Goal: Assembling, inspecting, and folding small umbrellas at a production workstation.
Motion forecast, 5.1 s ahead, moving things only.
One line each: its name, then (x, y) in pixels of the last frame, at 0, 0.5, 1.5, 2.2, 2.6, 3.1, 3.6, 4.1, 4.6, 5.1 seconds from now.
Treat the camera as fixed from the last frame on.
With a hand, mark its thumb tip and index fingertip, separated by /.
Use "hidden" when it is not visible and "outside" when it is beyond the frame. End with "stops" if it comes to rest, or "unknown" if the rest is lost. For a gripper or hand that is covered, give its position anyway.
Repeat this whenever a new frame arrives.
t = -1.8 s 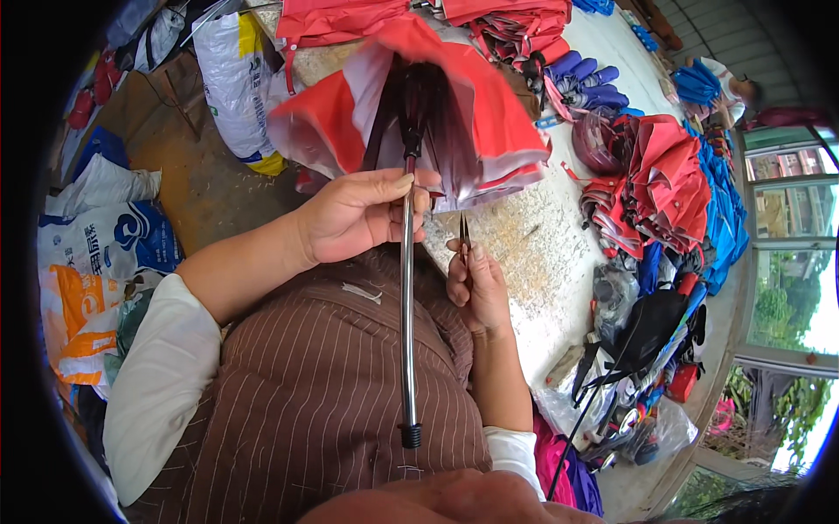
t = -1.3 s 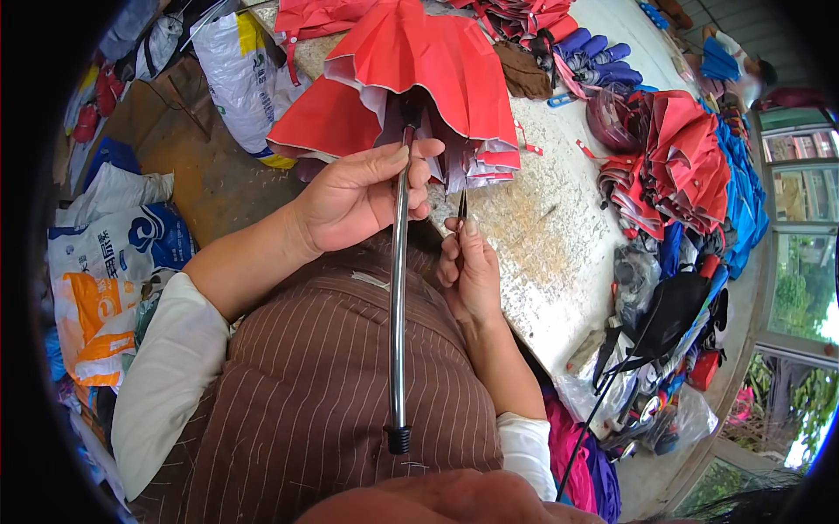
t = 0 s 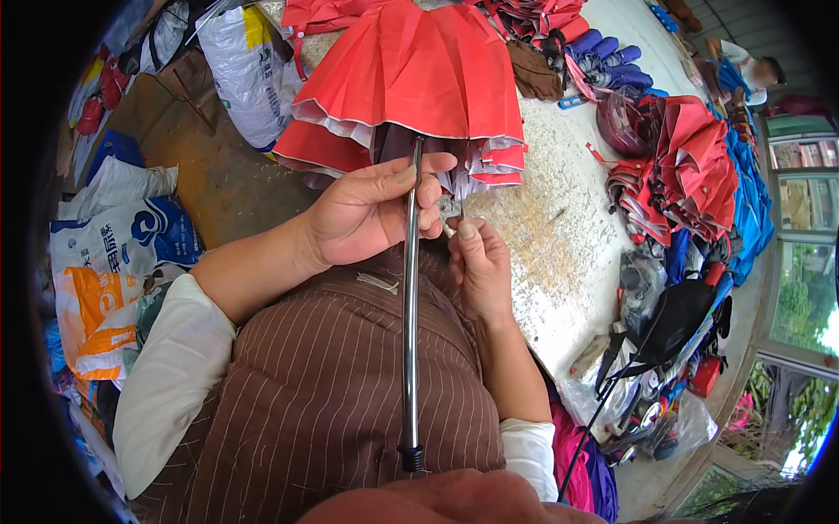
red folding umbrella with silver lining: (412, 97) (414, 97) (441, 84) (441, 91) (471, 90) (466, 93) (459, 94) (456, 101) (451, 100) (585, 47)
red-handled thread snips: (461, 217) (451, 229) (422, 269) (541, 216) (515, 187) (497, 234) (532, 217) (534, 241) (542, 235) (560, 254)
left hand: (408, 165)/(455, 161) (411, 166)/(456, 159) (369, 163)/(442, 152) (400, 153)/(440, 156) (393, 163)/(442, 164) (413, 162)/(455, 167) (418, 168)/(460, 169) (429, 184)/(464, 177) (420, 197)/(453, 191) (382, 113)/(428, 108)
right hand: (462, 223)/(448, 227) (458, 230)/(448, 235) (429, 267)/(427, 259) (526, 207)/(516, 202) (492, 170)/(492, 167) (480, 233)/(480, 228) (517, 212)/(533, 195) (514, 238)/(531, 225) (533, 234)/(545, 232) (571, 240)/(610, 237)

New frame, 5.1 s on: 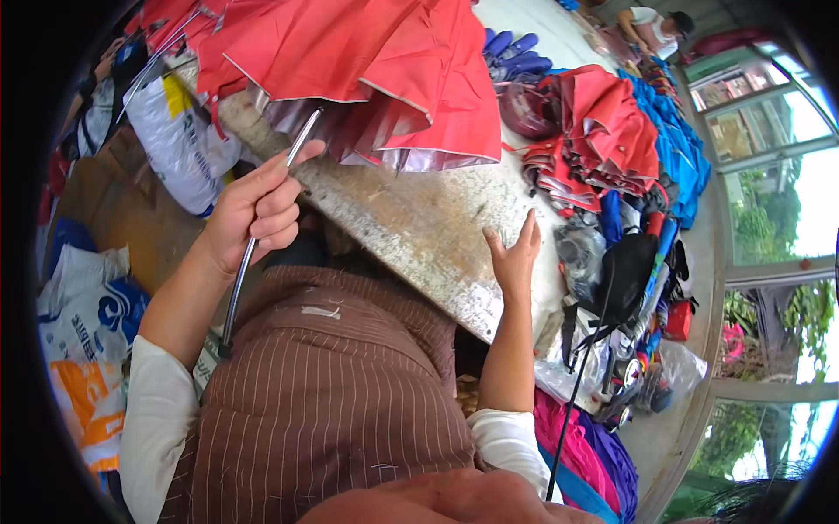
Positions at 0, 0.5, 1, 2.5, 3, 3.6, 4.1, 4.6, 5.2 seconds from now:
red folding umbrella with silver lining: (367, 72) (682, 23) (509, 47) (616, 127) stops
red folding umbrella with silver lining: hidden hidden hidden (567, 59) (755, 48) hidden (289, 81) (274, 76) (710, 22)
red-handled thread snips: (488, 246) (508, 257) stops
left hand: (284, 161)/(323, 146) (334, 216)/(346, 178) (242, 126)/(231, 88) unknown
right hand: (496, 230)/(534, 216) (722, 91)/(719, 73) (503, 79)/(515, 75) (343, 171)/(341, 151) (582, 38)/(560, 44) outside (378, 225)/(361, 234) (474, 214)/(456, 212) (772, 79)/(763, 70)

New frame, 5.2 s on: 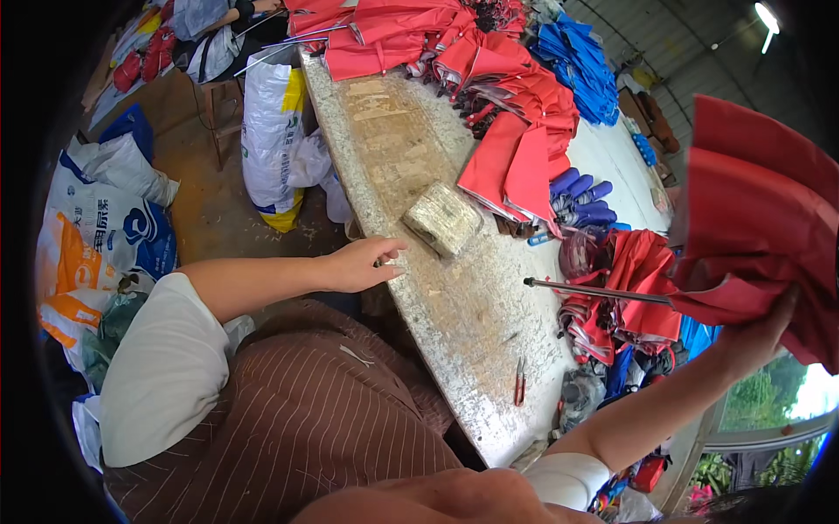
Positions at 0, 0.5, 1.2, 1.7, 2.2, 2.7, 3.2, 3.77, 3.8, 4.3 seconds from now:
red folding umbrella with silver lining: (754, 229) (656, 260) (644, 295) (626, 302) stops
red folding umbrella with silver lining: (514, 168) (514, 168) (537, 190) (575, 280) (593, 263) (654, 231) (719, 198) (751, 219) (752, 217) (734, 204)
left hand: (401, 278)/(407, 254) (506, 245)/(510, 243) (572, 185)/(583, 182) (481, 244)/(480, 245) (367, 327)/(360, 331) (438, 294)/(430, 306) (470, 319)/(465, 337) (390, 349)/(389, 357) (386, 347)/(385, 354) (391, 351)/(392, 359)
right hand: (782, 288)/(780, 275) (671, 267)/(695, 276) (600, 313)/(620, 306) (538, 273)/(525, 244) (579, 283)/(564, 259) (538, 271)/(516, 255) (657, 201)/(642, 200) (713, 189)/(705, 191) (715, 187)/(707, 189) (630, 217)/(598, 215)

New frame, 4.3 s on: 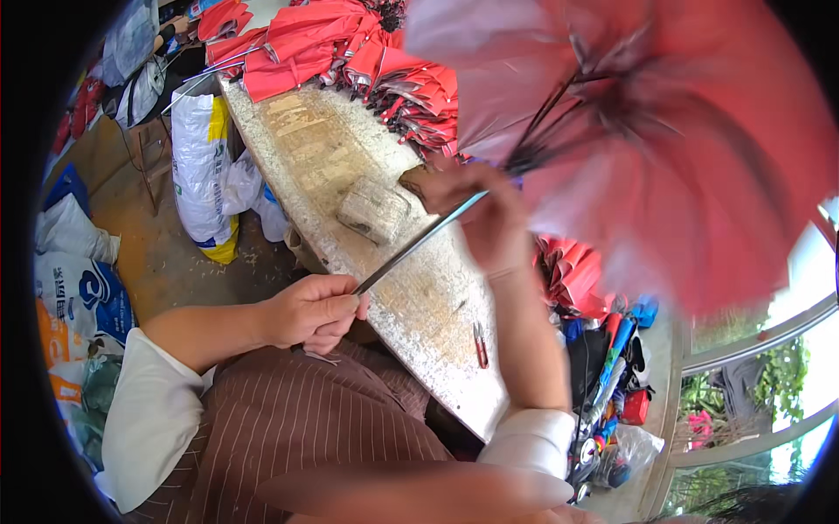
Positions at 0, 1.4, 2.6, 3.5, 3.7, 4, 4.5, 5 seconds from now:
red folding umbrella with silver lining: (616, 124) (378, 216) (362, 214) (352, 216) (348, 216) (348, 217) (348, 216) (355, 216)
red-handled thread snips: (480, 346) (415, 300) (390, 277) (390, 269) (386, 287) (390, 269) (377, 262) (384, 289)
left hand: (353, 322)/(355, 330) (366, 331)/(374, 340) (364, 345)/(370, 355) (362, 350)/(368, 362) stops
right hand: (530, 159)/(501, 163) (420, 304)/(407, 299) (391, 280)/(384, 282) (392, 277)/(382, 278) (390, 289)/(380, 291) (391, 278)/(384, 278) (380, 269)/(377, 265) (386, 293)/(381, 288)

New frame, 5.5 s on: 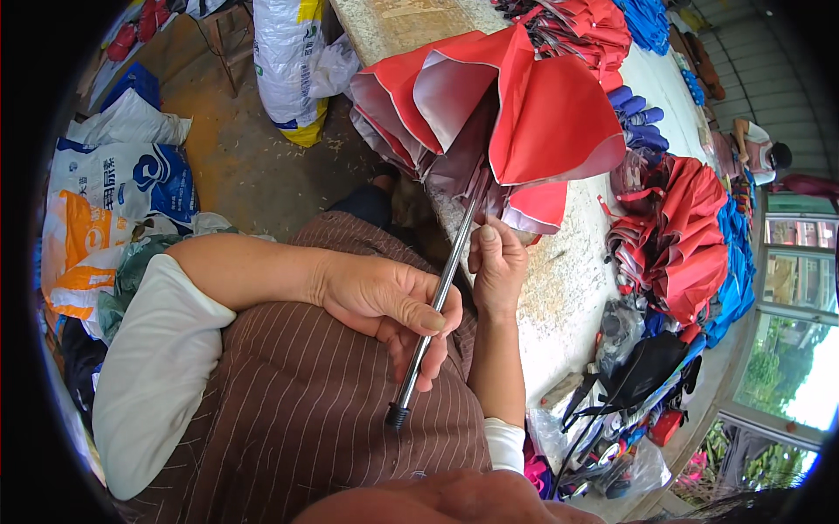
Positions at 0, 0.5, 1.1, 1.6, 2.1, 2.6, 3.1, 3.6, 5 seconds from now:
red folding umbrella with silver lining: (488, 124) (485, 125) (476, 106) (430, 110) (427, 111) (430, 111) (424, 114) stops
red-handled thread snips: (485, 220) (488, 220) (469, 253) (485, 211) (455, 226) (487, 212) (488, 219) (484, 196) (454, 237)
left hand: (440, 319)/(439, 333) (436, 318)/(437, 334) (415, 326)/(420, 338) (425, 285)/(428, 303) (421, 296)/(424, 312) (421, 302)/(424, 317) (417, 304)/(421, 319) (419, 307)/(422, 322) (423, 219)/(436, 230)
right hand: (489, 226)/(479, 217) (490, 223)/(476, 217) (485, 254)/(457, 253) (482, 217)/(479, 221) (461, 227)/(451, 226) (489, 226)/(469, 226) (487, 232)/(467, 231) (484, 203)/(469, 206) (455, 243)/(448, 248)

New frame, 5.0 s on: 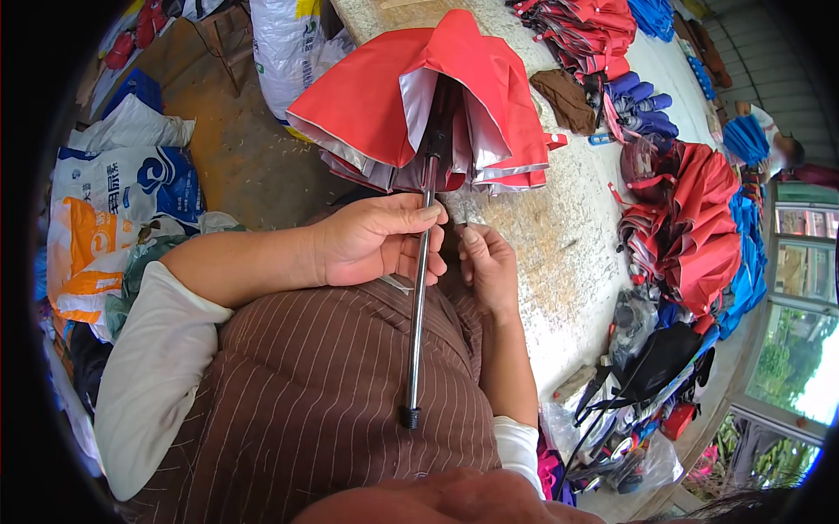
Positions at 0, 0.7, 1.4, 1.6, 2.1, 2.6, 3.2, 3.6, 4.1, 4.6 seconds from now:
red folding umbrella with silver lining: (426, 105) (430, 104) (463, 107) (460, 107) (463, 112) (469, 111) (461, 110) (455, 112) stops
red-handled thread snips: (461, 227) (477, 226) (522, 229) (482, 225) (492, 207) (489, 214) (489, 221) (488, 216) (474, 222) (465, 221)
left hand: (427, 208)/(441, 219) (425, 204)/(443, 214) (430, 203)/(465, 214) (433, 195)/(470, 207) (430, 195)/(469, 208) (432, 206)/(472, 219) (435, 220)/(468, 231) (433, 225)/(465, 236) stops
right hand: (463, 233)/(456, 238) (484, 232)/(467, 232) (538, 236)/(510, 231) (493, 235)/(472, 236) (499, 215)/(479, 215) (498, 223)/(473, 224) (504, 228)/(472, 233) (501, 225)/(473, 234) (486, 230)/(459, 240) (470, 230)/(447, 241)

